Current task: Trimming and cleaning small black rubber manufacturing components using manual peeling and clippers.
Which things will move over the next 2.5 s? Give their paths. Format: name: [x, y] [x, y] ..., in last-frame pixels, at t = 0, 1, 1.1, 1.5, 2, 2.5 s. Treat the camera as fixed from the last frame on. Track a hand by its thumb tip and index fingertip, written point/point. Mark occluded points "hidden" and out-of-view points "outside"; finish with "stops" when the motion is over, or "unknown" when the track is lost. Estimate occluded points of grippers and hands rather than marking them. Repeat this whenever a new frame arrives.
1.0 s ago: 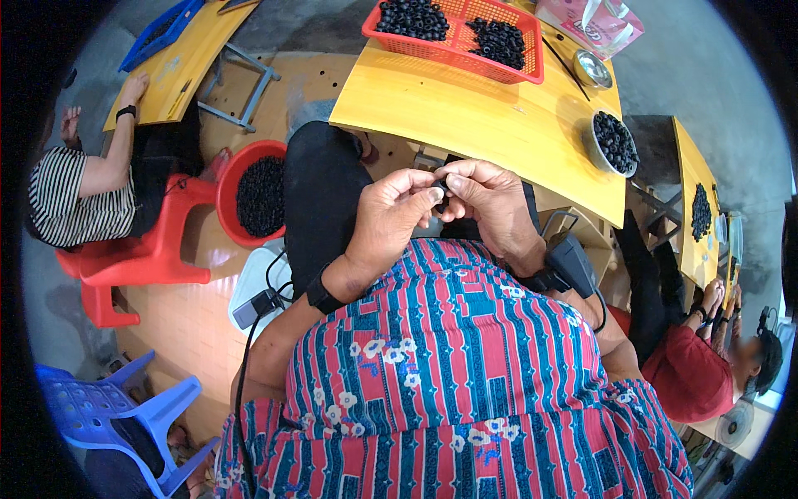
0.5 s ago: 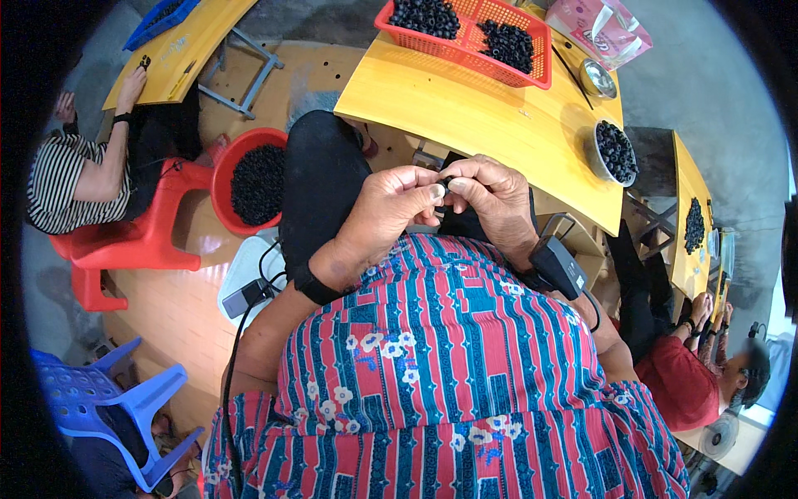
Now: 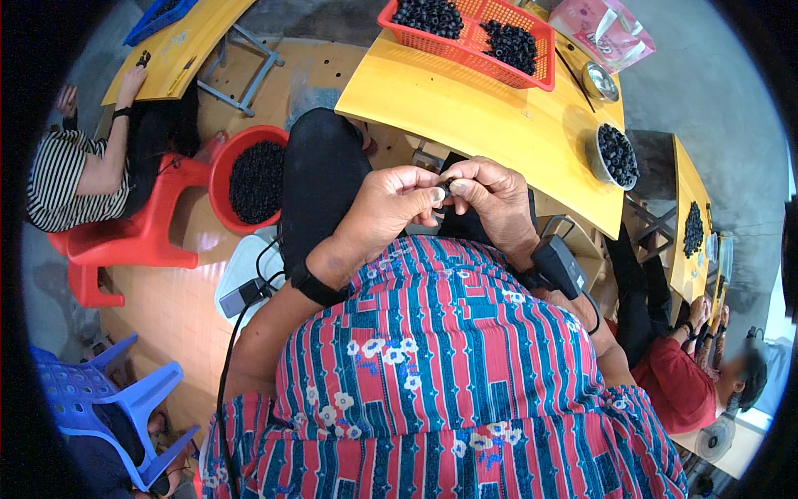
right hand: [454, 183]/[444, 180] [463, 184]/[452, 177] [465, 184]/[453, 177] [466, 188]/[449, 197] [458, 188]/[443, 200] [462, 184]/[446, 202]

